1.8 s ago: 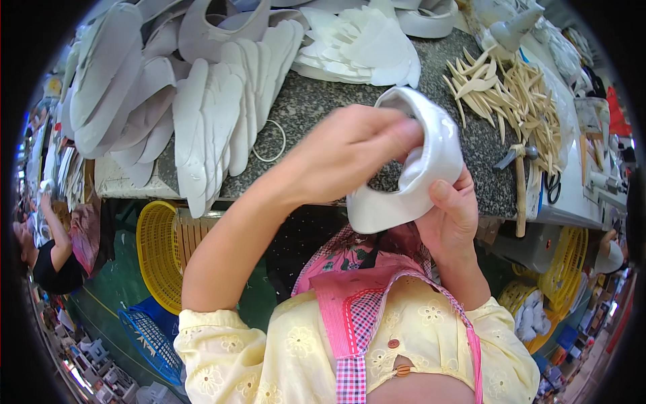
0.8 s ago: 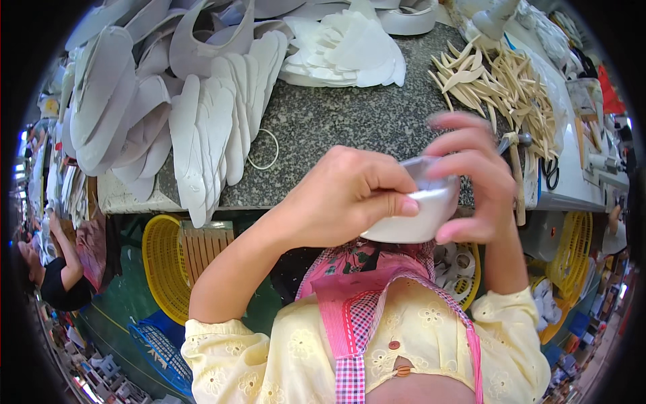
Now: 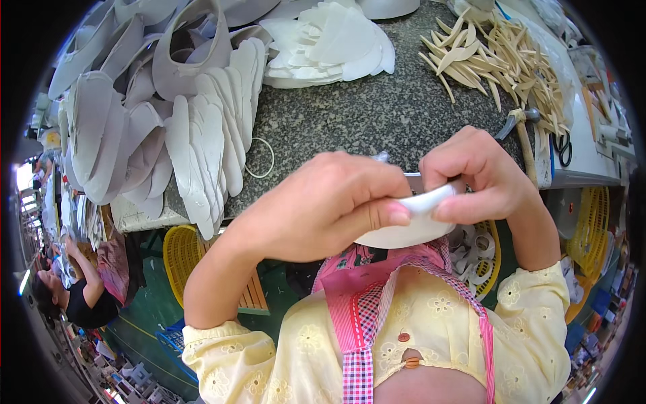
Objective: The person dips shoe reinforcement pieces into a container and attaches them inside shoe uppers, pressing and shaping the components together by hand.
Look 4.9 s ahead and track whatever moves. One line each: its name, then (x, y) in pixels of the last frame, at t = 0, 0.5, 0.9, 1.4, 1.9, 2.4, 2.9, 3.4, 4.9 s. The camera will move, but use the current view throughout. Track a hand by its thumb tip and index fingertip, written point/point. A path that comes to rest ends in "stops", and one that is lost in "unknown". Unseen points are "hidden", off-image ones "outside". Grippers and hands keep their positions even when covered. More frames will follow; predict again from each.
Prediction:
white shoe upper with sequin bow: (414, 214) (402, 175) (396, 183) (414, 137) (355, 112) (356, 123) (360, 116) (347, 111) (342, 120)
left hand: (404, 216)/(393, 209) (385, 185)/(373, 175) (360, 206)/(369, 185) (375, 213)/(403, 199) (362, 169)/(373, 141) (317, 173)/(336, 152) (336, 166)/(352, 145) (335, 166)/(347, 149) (350, 158)/(348, 150)
right hand: (446, 217)/(449, 199) (438, 198)/(435, 180) (437, 195)/(426, 182) (483, 144)/(444, 133) (402, 169)/(384, 141) (409, 128)/(396, 118) (401, 156)/(393, 142) (385, 172)/(379, 157) (381, 172)/(383, 155)

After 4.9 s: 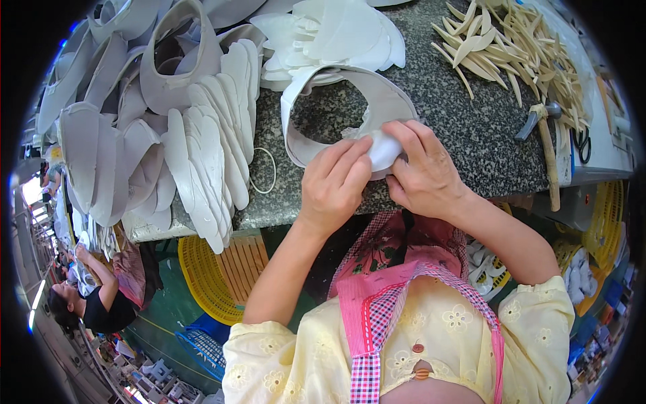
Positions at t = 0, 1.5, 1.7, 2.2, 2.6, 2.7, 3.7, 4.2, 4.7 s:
white shoe upper with sequin bow: (351, 121) (354, 121) (347, 118) (344, 115) (336, 116) (342, 105) (344, 96) (332, 107) (327, 137)
left hand: (362, 163)/(360, 156) (328, 178)/(331, 153) (328, 178)/(329, 156) (330, 167)/(329, 161) (336, 166)/(331, 161) (350, 161)/(341, 158) (336, 129)/(328, 123) (315, 154)/(317, 147) (313, 185)/(314, 166)
right hand: (396, 175)/(397, 157) (379, 174)/(365, 153) (362, 178)/(354, 161) (354, 161)/(355, 150) (360, 163)/(352, 152) (369, 151)/(364, 143) (376, 157)/(353, 142) (360, 174)/(335, 153) (356, 194)/(343, 174)

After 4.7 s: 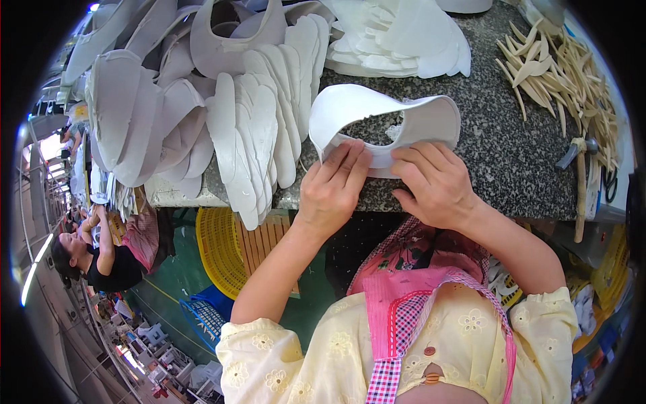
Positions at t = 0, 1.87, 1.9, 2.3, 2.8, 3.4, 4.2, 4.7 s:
white shoe upper with sequin bow: (384, 127) (473, 189) (474, 188) (472, 190) (566, 284) hidden hidden hidden
white shoe upper with grey lining: (236, 36) (236, 36) (236, 36) (236, 36) (236, 36) (236, 36) outside outside
stack of long white reinforcement strips: (262, 116) (262, 116) (262, 116) (262, 116) (262, 116) (262, 116) (255, 87) (191, 150)
left hand: (360, 172)/(365, 153) (448, 182)/(445, 160) (454, 175)/(448, 155) (429, 143)/(428, 129) (451, 149)/(454, 129) (263, 14)/outside (325, 14)/outside (240, 134)/(205, 80)
right hand: (404, 189)/(395, 167) (526, 192)/(500, 118) (524, 186)/(499, 126) (536, 191)/(510, 164) (547, 296)/(554, 287) outside outside unknown

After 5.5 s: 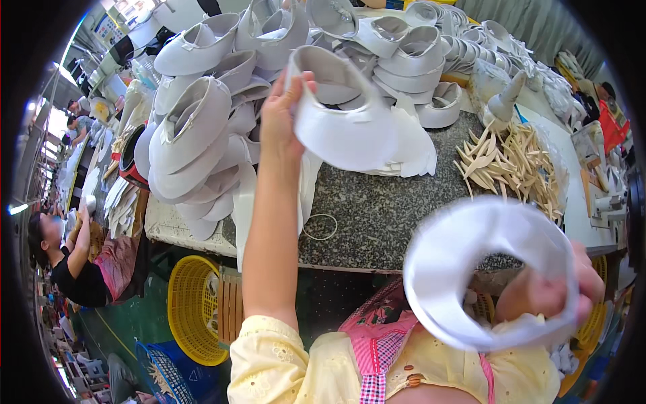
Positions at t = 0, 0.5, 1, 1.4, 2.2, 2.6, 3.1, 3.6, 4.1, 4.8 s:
white shoe upper with sequin bow: (485, 273) (442, 212) (442, 212) (442, 212) (442, 212) (442, 212) (442, 212) (442, 212) (436, 213) (437, 210)
white shoe upper with grey lining: (341, 113) (354, 147) (349, 113) (297, 105) (325, 104) stops
long white heel reinforcement strip: hidden (406, 152) (492, 249) (414, 198) (244, 218) stops
white crescent toe reinforcement piece: hidden hidden hidden hidden hidden hidden (397, 134) (490, 156) (472, 246) (417, 286)
left hand: (303, 82)/(301, 66) (338, 98)/(360, 66) (326, 66)/(348, 42) (302, 86)/(307, 57) (385, 165)/(393, 153) (388, 162)/(391, 157) (382, 130)/(387, 123) (395, 138)/(395, 124) (410, 236)/(418, 218) (409, 230)/(410, 228)
right hand: (557, 299)/(564, 289) (438, 169)/(453, 122) (536, 264)/(535, 243) (437, 193)/(438, 181) (433, 158)/(434, 152) (425, 177)/(425, 168) (402, 134)/(404, 116) (501, 187)/(511, 189) (496, 252)/(499, 249) (432, 284)/(441, 275)

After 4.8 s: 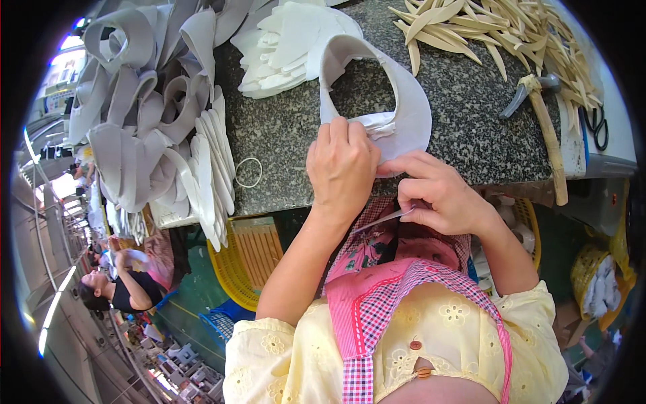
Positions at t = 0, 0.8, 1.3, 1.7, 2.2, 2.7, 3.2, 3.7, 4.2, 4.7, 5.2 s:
white shoe upper with sequin bow: (378, 109) (370, 110) (370, 110) (370, 110) (369, 105) (366, 107) (366, 156) (368, 235) (347, 120) (359, 95) (334, 96)
white crescent toe reinforcement piece: (382, 220) (424, 149) (388, 166) (385, 151) (385, 146) (379, 145) (383, 204) (400, 246) hidden hidden hidden
left hand: (361, 142)/(360, 139) (347, 257)/(340, 252) (358, 174)/(348, 179) (359, 158)/(351, 157) (359, 149)/(342, 151) (355, 176)/(356, 145) (367, 193)/(359, 176) (321, 230)/(342, 210) (293, 112)/(282, 74) (338, 132)/(326, 82) (334, 129)/(311, 108)
right hand: (406, 214)/(416, 202) (479, 148)/(481, 143) (433, 144)/(445, 145) (423, 133)/(434, 131) (421, 133)/(433, 125) (415, 117)/(442, 109) (376, 186)/(373, 146) (378, 241)/(357, 218) (396, 158)/(410, 129) (369, 112)/(373, 76) (345, 114)/(356, 76)

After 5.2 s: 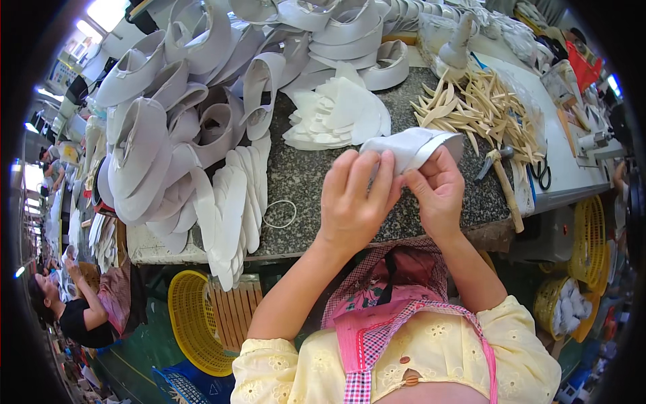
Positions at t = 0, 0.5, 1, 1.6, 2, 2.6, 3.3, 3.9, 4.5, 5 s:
white shoe upper with sequin bow: (412, 151) (399, 152) (386, 181) (405, 208) (377, 161) (406, 167) (401, 164) stops
long white heel reinforcement strip: (206, 220) (206, 220) (206, 220) (206, 220) (206, 220) (214, 217) (192, 234) (191, 219) (54, 187) (113, 180)
left hand: (392, 177)/(391, 157) (338, 132)/(352, 128) (373, 214)/(375, 195) (343, 225)/(348, 211) (344, 192)/(351, 188) (230, 259)/(219, 247) (114, 215)/(109, 196) (126, 212)/(121, 206) (48, 217)/(50, 215) (104, 181)/(103, 181)
right hand: (408, 166)/(414, 143) (439, 160)/(446, 144) (419, 208)/(417, 198) (401, 230)/(392, 219) (389, 229)/(378, 212) (411, 205)/(412, 187) (265, 245)/(240, 220) (220, 238)/(211, 210) (285, 220)/(269, 197) (309, 217)/(296, 201)

